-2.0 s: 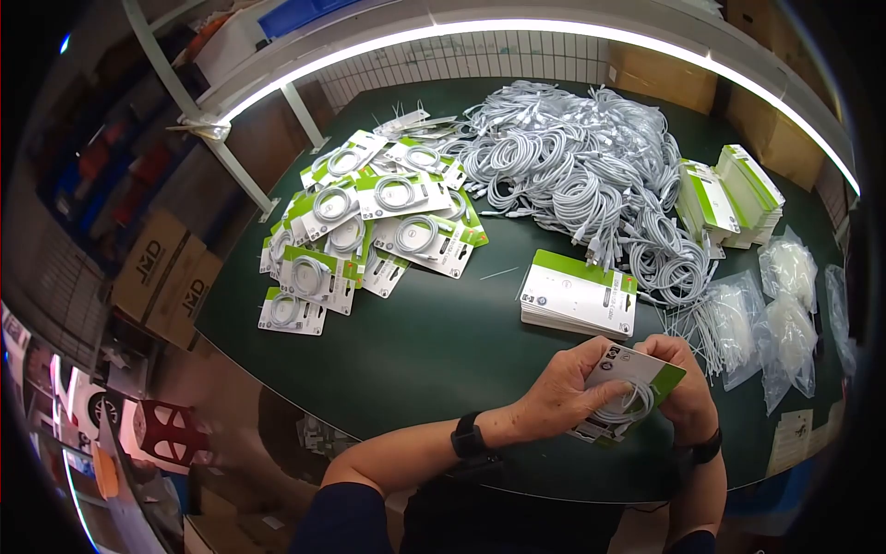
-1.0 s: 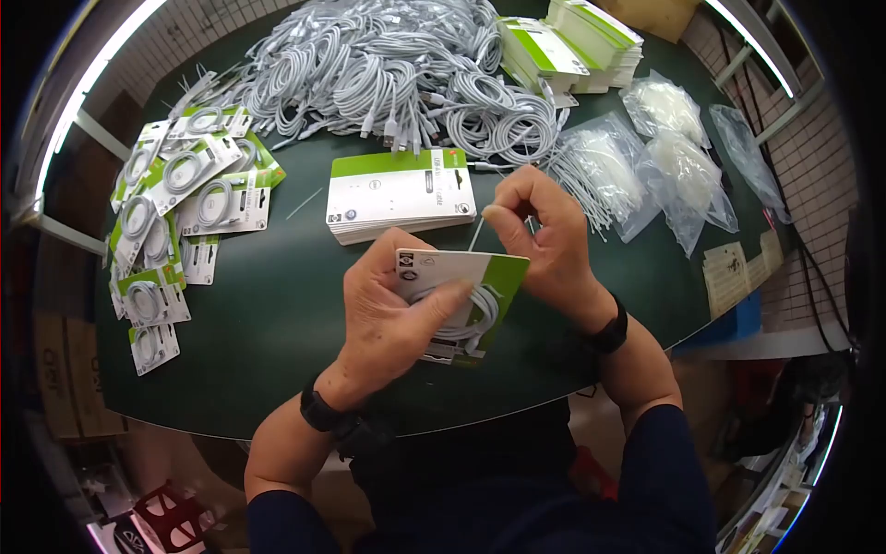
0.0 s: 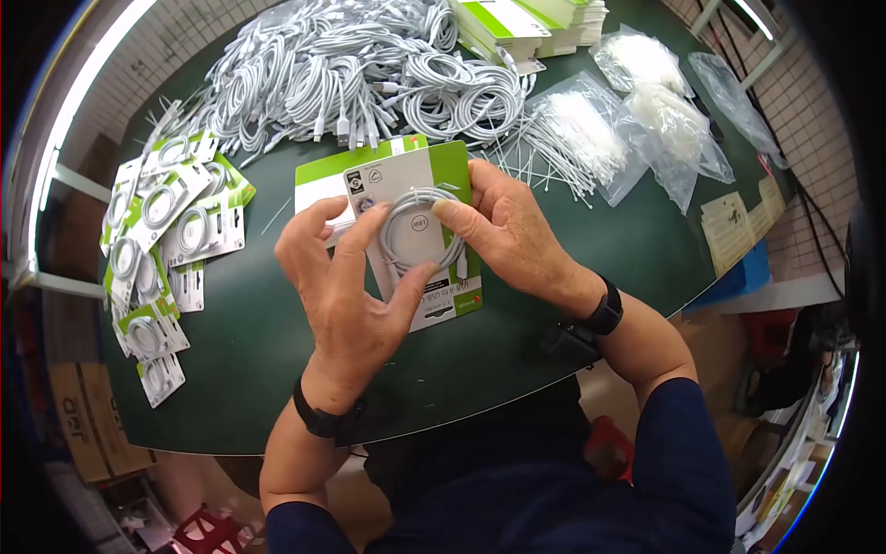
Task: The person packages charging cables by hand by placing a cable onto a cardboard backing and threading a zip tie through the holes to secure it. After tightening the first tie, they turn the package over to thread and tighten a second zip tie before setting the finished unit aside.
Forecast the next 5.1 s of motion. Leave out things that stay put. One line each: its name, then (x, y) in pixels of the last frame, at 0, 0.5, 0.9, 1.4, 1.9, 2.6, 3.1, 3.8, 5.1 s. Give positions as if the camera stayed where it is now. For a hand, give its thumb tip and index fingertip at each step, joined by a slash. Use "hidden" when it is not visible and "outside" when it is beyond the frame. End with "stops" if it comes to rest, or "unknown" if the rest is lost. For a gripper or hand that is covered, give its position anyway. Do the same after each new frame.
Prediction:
green and white card with cable tied on: (417, 238) (422, 231) (418, 229) (419, 240) (425, 239) (206, 179) (164, 202) stops
left hand: (415, 263)/(378, 205) (433, 269)/(442, 242) (428, 267)/(437, 242) (396, 241)/(382, 212) (401, 243)/(394, 222) (173, 209)/(183, 200) (239, 179)/(239, 167) (283, 78)/(279, 87) (394, 284)/(395, 264)
right hand: (437, 206)/(431, 188) (434, 213)/(440, 194) (432, 222)/(433, 189) (434, 220)/(427, 186) (446, 214)/(432, 187) (464, 186)/(446, 171) (437, 223)/(424, 219) (431, 245)/(425, 244) (486, 155)/(443, 155)

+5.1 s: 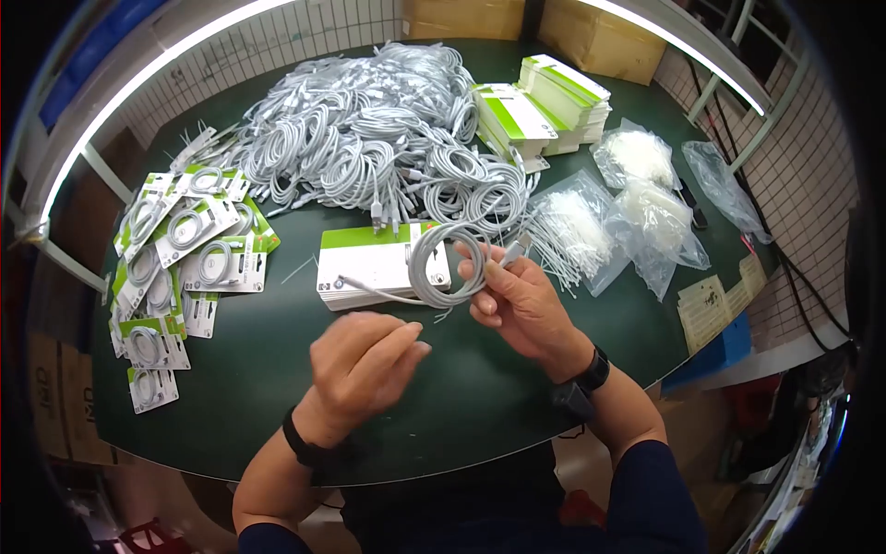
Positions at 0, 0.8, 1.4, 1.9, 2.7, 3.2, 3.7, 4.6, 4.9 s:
coiled white charging cable: (446, 265) (410, 332) (419, 350) (453, 299) hidden hidden hidden (463, 264) (464, 256)
left hand: (407, 347)/(413, 331) (367, 296)/(401, 286) (413, 349)/(415, 314) (454, 329)/(450, 279) (491, 304)/(500, 289) (456, 322)/(478, 316) (371, 304)/(378, 297) (376, 261)/(376, 235) (348, 192)/(338, 169)
right hand: (493, 252)/(457, 247) (444, 301)/(412, 336) (430, 351)/(445, 366) (455, 296)/(449, 325) (487, 273)/(469, 235) (430, 332)/(426, 299) (459, 343)/(444, 319) (474, 307)/(478, 292) (474, 296)/(480, 280)

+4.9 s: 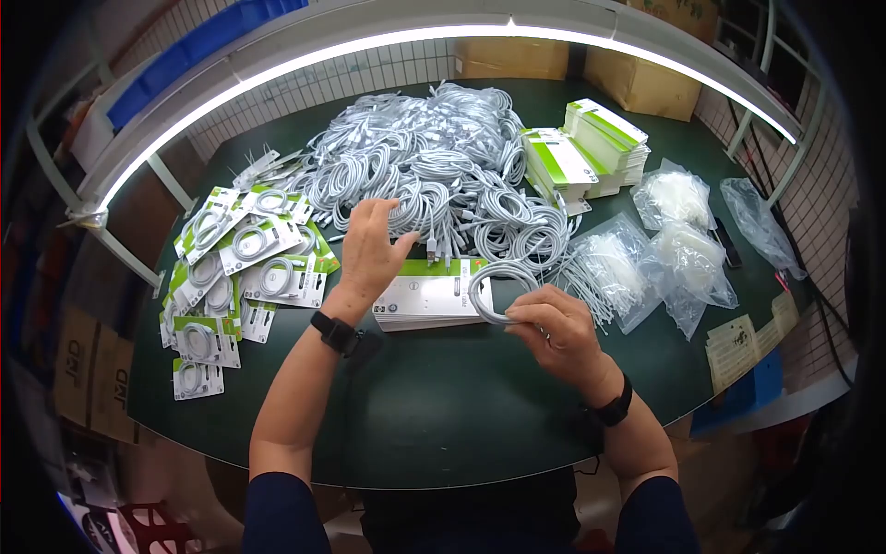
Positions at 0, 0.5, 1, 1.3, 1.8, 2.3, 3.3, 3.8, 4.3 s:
coiled white charging cable: (503, 291) (515, 280) (520, 282) (538, 267) (479, 316) (468, 331) (463, 325) (445, 340) (445, 344)
green and white backing card: (432, 288) (432, 288) (434, 289) (443, 312) (461, 356) (427, 375) (448, 335) (446, 345) (450, 354)
left hand: (405, 228)/(397, 207) (431, 328)/(426, 276) (422, 317)/(422, 278) (420, 325)/(427, 315) (464, 364)/(461, 359) (442, 379)/(461, 379) (458, 362)/(468, 342) (437, 342)/(437, 327) (437, 341)/(441, 330)
right hand: (509, 326)/(515, 312) (520, 311)/(527, 300) (516, 314)/(528, 305) (531, 310)/(547, 297) (484, 346)/(488, 331) (478, 358)/(483, 345) (475, 366)/(474, 352) (457, 385)/(452, 365) (462, 382)/(453, 367)

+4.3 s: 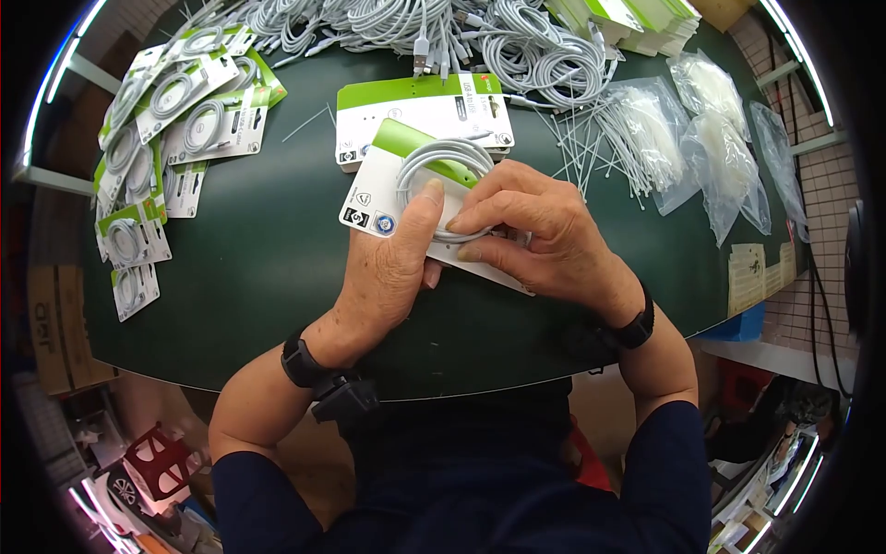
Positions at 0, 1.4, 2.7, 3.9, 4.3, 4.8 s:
coiled white charging cable: (446, 190) (399, 152) (529, 341) hidden hidden (487, 228)
green and white backing card: (442, 205) (405, 160) (512, 307) (524, 380) (527, 380) (471, 186)
white zip tie: hidden hidden (587, 139) (594, 322) (549, 334) (456, 300)
left hand: (433, 184)/(436, 168) (386, 157)/(379, 132) (489, 316)/(507, 282) (493, 370)/(538, 352) (491, 370)/(537, 355) (471, 232)/(471, 196)
right hand: (469, 252)/(459, 230) (566, 149)/(580, 149) (576, 148)/(572, 138) (569, 320)/(561, 316) (541, 338)/(538, 331) (642, 159)/(663, 121)

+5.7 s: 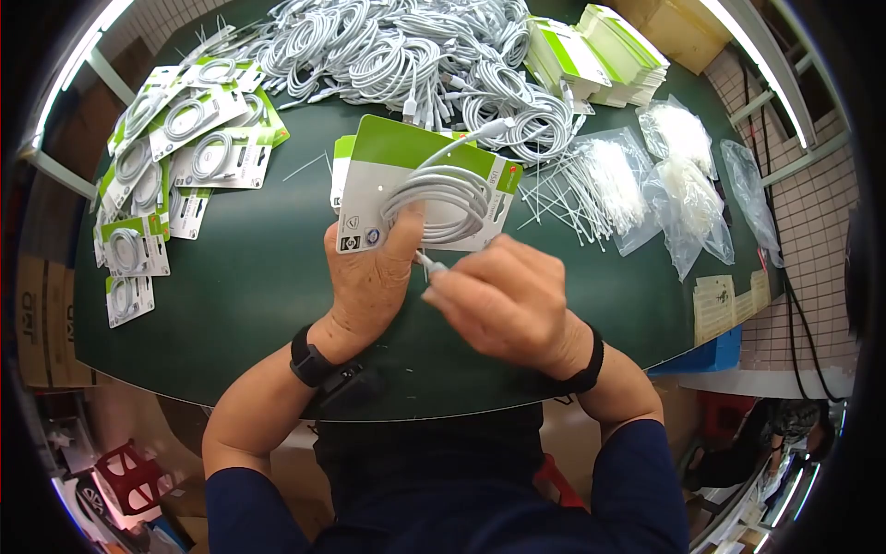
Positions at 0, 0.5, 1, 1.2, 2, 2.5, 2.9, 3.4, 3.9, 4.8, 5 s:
coiled white charging cable: (438, 205) (414, 191) (417, 199) (422, 202) (430, 204) (430, 206) (425, 196) stops
white zip tie: (425, 271) (411, 267) (420, 269) (423, 274) (433, 270) (440, 267) (428, 261) (424, 276) (424, 291) (419, 303) (397, 301)
left hand: (419, 207)/(416, 196) (403, 194)/(397, 176) (410, 201)/(406, 186) (414, 204)/(410, 192) (422, 208)/(420, 194) (425, 215)/(422, 203) (410, 208)/(406, 192) (412, 204)/(401, 183) stops
right hand: (442, 289)/(441, 278) (447, 267)/(446, 255) (457, 244)/(456, 235) (451, 262)/(447, 255) (436, 271)/(435, 266) (437, 255)/(438, 250) (426, 245)/(428, 240) (433, 257)/(427, 250) (429, 274)/(420, 266) (416, 299)/(413, 290) (416, 294)/(409, 284)

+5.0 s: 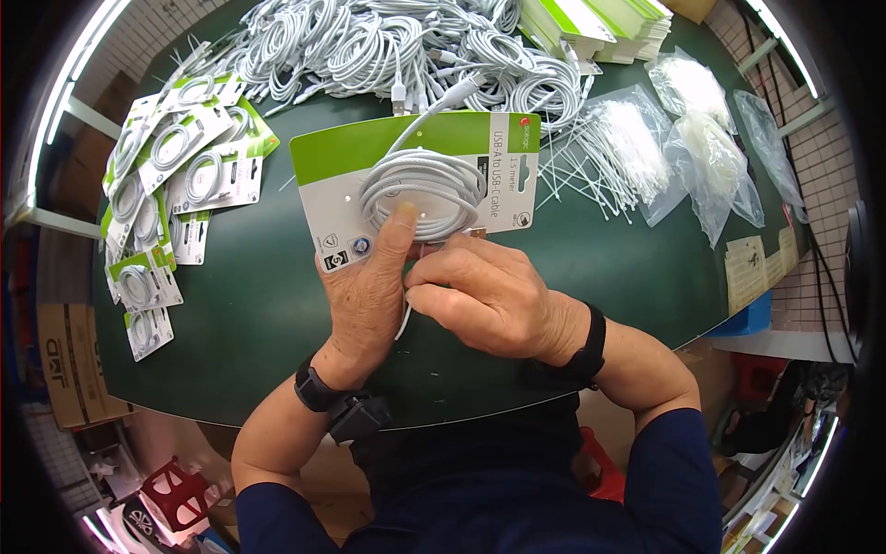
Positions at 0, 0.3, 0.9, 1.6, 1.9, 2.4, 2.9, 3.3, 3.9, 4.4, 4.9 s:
coiled white charging cable: (422, 195) (440, 201) (437, 199) (433, 201) (435, 202) (434, 200) (441, 203) (438, 202) (448, 196) (441, 188) (456, 196)
white zip tie: (407, 313) (450, 228) (446, 194) (436, 267) (437, 268) (436, 271) (439, 273) (437, 276) hidden hidden hidden
left hand: (403, 207)/(393, 174) (418, 218)/(410, 190) (420, 209)/(420, 187) (410, 212)/(405, 184) (412, 215)/(410, 189) (412, 214)/(415, 194) (419, 220)/(418, 200) (419, 220)/(415, 198) (428, 222)/(437, 204) (418, 219)/(428, 194) (421, 217)/(434, 194)
right hand: (428, 300)/(417, 295) (442, 250)/(446, 239) (459, 225)/(434, 208) (464, 264)/(443, 263) (465, 257)/(445, 259) (459, 263)/(441, 254) (456, 253)/(435, 251) (455, 261)/(439, 258) (461, 239)/(446, 238) (483, 212)/(462, 208) (591, 128)/(588, 116)

